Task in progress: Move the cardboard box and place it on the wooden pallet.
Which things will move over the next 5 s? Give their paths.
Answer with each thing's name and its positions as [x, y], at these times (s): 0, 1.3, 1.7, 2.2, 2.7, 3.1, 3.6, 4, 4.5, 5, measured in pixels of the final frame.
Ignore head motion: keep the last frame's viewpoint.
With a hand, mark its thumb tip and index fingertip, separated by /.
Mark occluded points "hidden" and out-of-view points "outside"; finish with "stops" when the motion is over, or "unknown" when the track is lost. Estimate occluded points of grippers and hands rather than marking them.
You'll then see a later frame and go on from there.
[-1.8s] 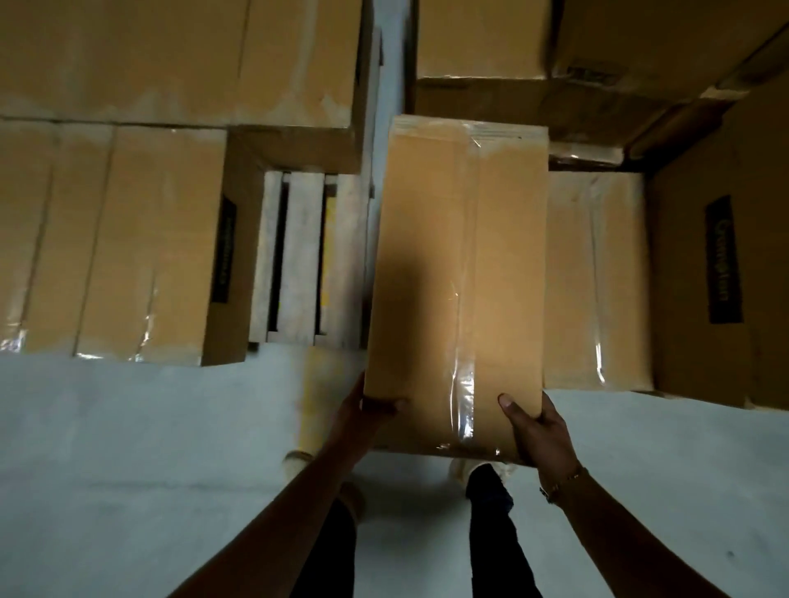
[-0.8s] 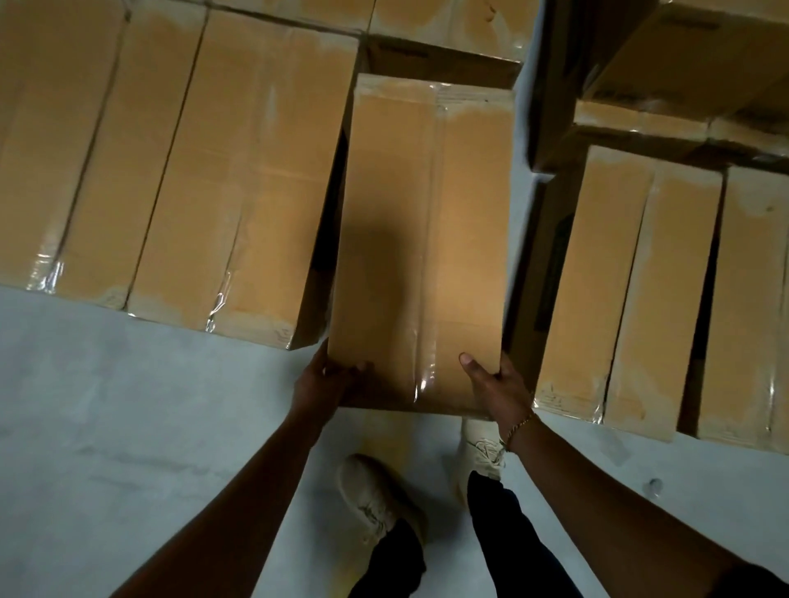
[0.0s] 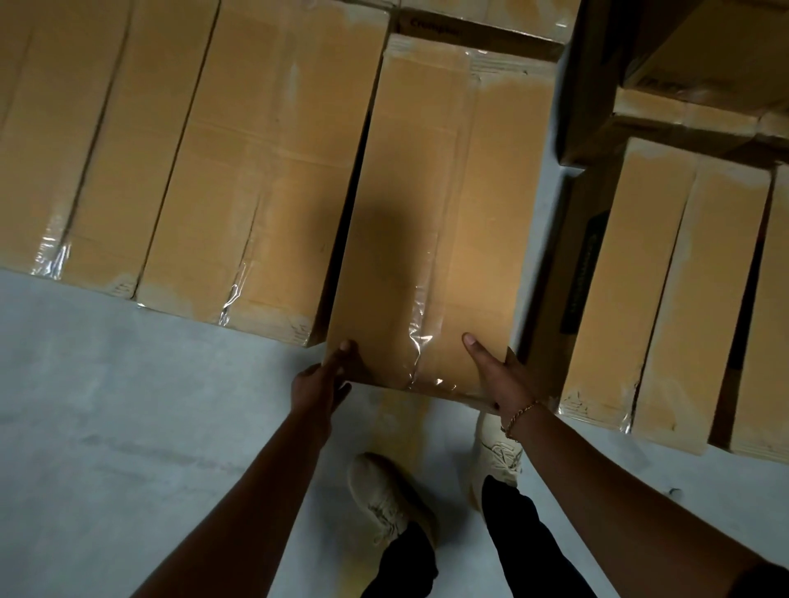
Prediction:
taped brown cardboard box: [441, 219] [440, 198] stops
brown cardboard box with dark seam: [666, 293] [666, 293] [666, 293] [666, 293] [666, 293] [666, 293] [667, 295] [761, 323] outside hidden
left hand: [349, 344]/[341, 359] [325, 323]/[285, 339] [342, 258]/[250, 222] [708, 345]/[550, 263] outside/[770, 365] [698, 384]/[641, 361] [595, 357]/[568, 353] [695, 402]/[642, 379] outside unknown
right hand: [467, 337]/[473, 338] [477, 321]/[516, 313] [550, 297]/[605, 240] outside outside outside/[780, 415] [696, 378]/[694, 380] outside/[778, 418] outside unknown

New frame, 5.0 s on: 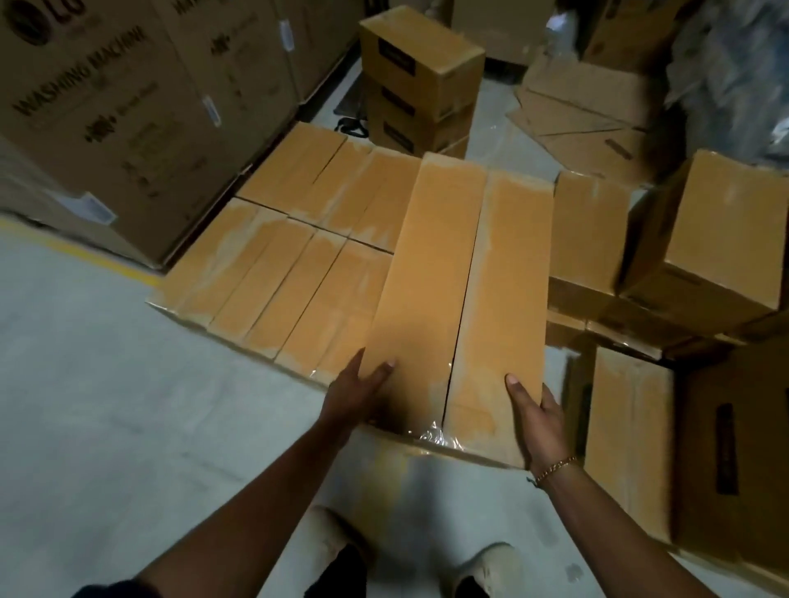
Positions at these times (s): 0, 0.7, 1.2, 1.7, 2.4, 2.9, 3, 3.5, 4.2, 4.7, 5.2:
brown cardboard box with dark seam: [465, 302] [269, 237] [227, 191] [203, 177] [246, 158] [273, 139] [279, 137] [293, 136] [299, 139] stops
left hand: [397, 356]/[373, 346] [161, 277]/[166, 280] [116, 203]/[130, 214] [90, 164]/[109, 178] [153, 144]/[164, 153] [197, 133]/[204, 143] [206, 133]/[211, 140] [230, 134]/[233, 141] [230, 134]/[236, 146] stops
right hand: [510, 377]/[521, 373] [275, 280]/[305, 281] [210, 207]/[261, 220] [157, 183]/[215, 211] [205, 156]/[246, 183] [237, 138]/[271, 158] [247, 138]/[279, 157] [272, 140]/[287, 148] [271, 144]/[289, 156] [265, 142]/[292, 161] [272, 151]/[298, 166]

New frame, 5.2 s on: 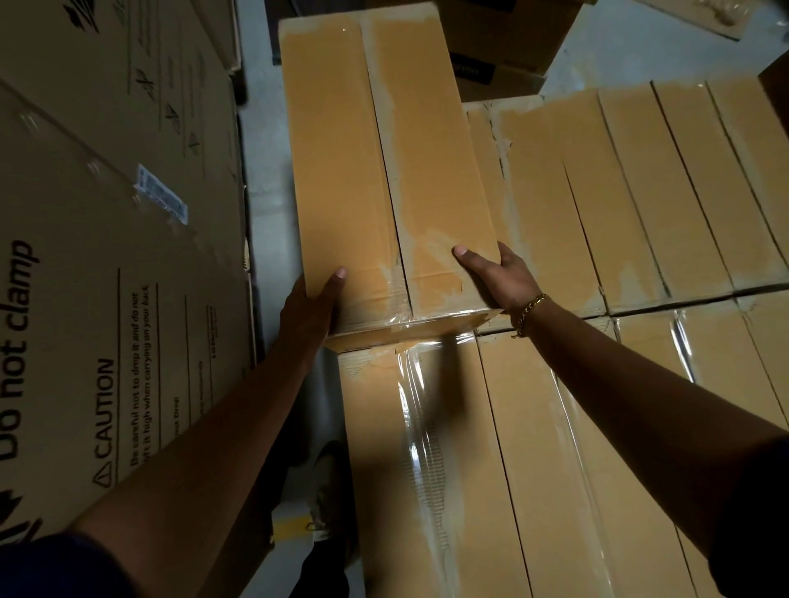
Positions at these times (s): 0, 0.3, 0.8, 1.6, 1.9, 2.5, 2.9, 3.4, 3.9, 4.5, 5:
left hand: [344, 268]/[321, 270] [340, 269]/[318, 269] [337, 276]/[288, 276] unknown
right hand: [460, 245]/[494, 239] [459, 248]/[496, 242] [499, 265]/[531, 242] unknown

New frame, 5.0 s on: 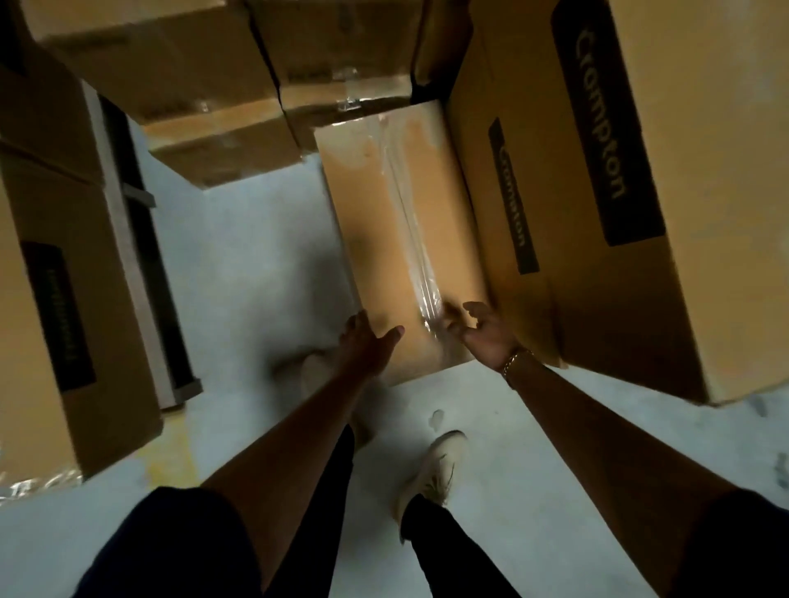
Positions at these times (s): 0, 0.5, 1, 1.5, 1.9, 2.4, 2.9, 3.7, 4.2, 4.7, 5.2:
brown cardboard box with wide shiny tape: [403, 240] [403, 240] [406, 236] [395, 233] [401, 237] [384, 230] hidden hidden hidden hidden hidden
left hand: [402, 327]/[364, 309] [396, 301]/[348, 308] [392, 293]/[350, 285] [379, 295]/[345, 298] [376, 308]/[356, 304] [326, 363]/[296, 347] unknown
right hand: [451, 330]/[461, 312] [438, 314]/[467, 288] [419, 310]/[462, 288] [442, 297]/[479, 276] [448, 295]/[458, 292] [473, 357]/[488, 338] unknown

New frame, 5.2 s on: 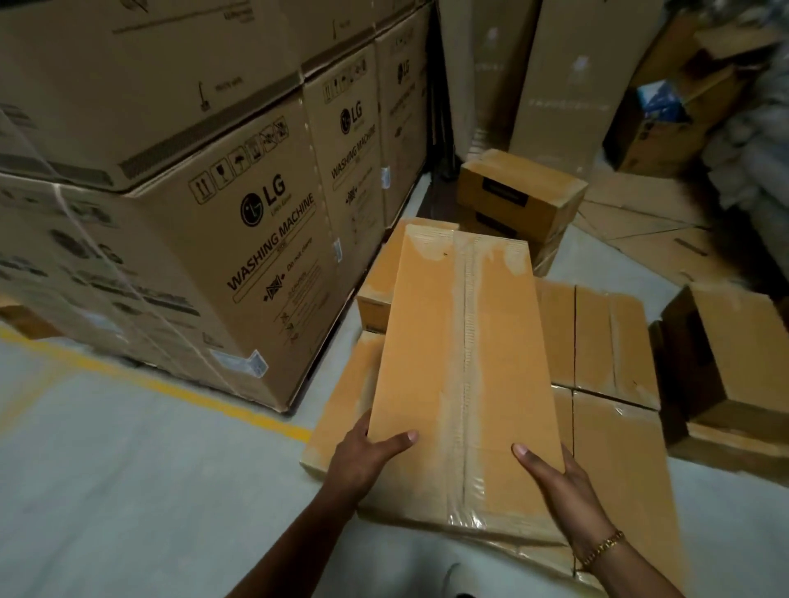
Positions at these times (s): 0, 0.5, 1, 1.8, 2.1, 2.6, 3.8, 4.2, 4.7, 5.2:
brown cardboard box with wide shiny tape: [466, 370] [445, 345] [469, 315] [454, 297] [474, 298] [469, 306] [474, 290] [475, 280] stops
left hand: [416, 434]/[395, 417] [388, 381]/[376, 371] [416, 332]/[407, 323] [408, 308]/[408, 313] [434, 315]/[428, 318] [435, 325]/[431, 322] [438, 319]/[432, 331] [442, 310]/[439, 317] [441, 304]/[439, 308] [442, 302]/[440, 307]
right hand: [518, 446]/[548, 427] [474, 404]/[514, 402] [484, 354]/[513, 364] [450, 308]/[490, 341] [484, 318]/[504, 324] [482, 338]/[489, 336] [491, 329]/[490, 338] [495, 314]/[503, 332] [494, 307]/[509, 329] [493, 313]/[513, 331]

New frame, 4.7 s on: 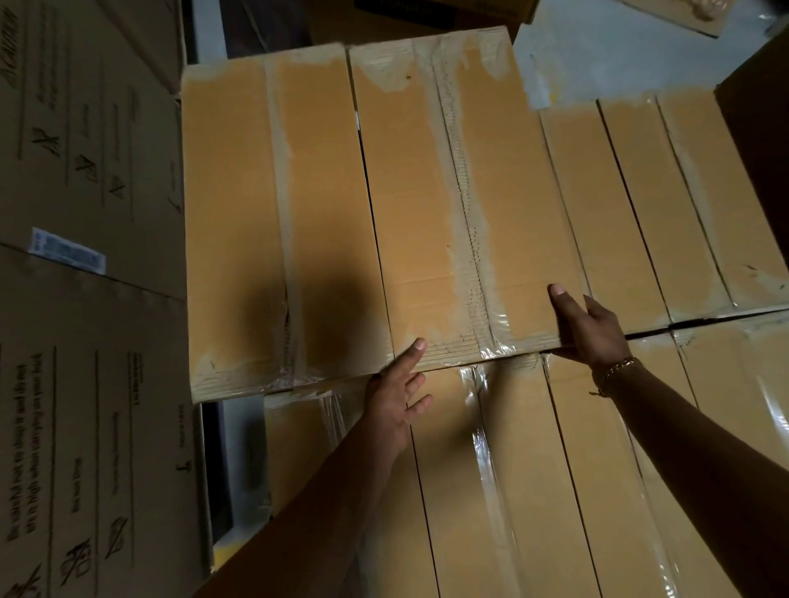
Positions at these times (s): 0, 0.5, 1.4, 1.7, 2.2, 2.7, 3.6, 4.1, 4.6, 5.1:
left hand: [428, 342]/[424, 345] [430, 337]/[423, 341] [470, 440]/[386, 390] outside/[422, 486] unknown
right hand: [552, 285]/[569, 298] [545, 295]/[579, 297] [639, 378]/[643, 339] outside/[783, 436] unknown

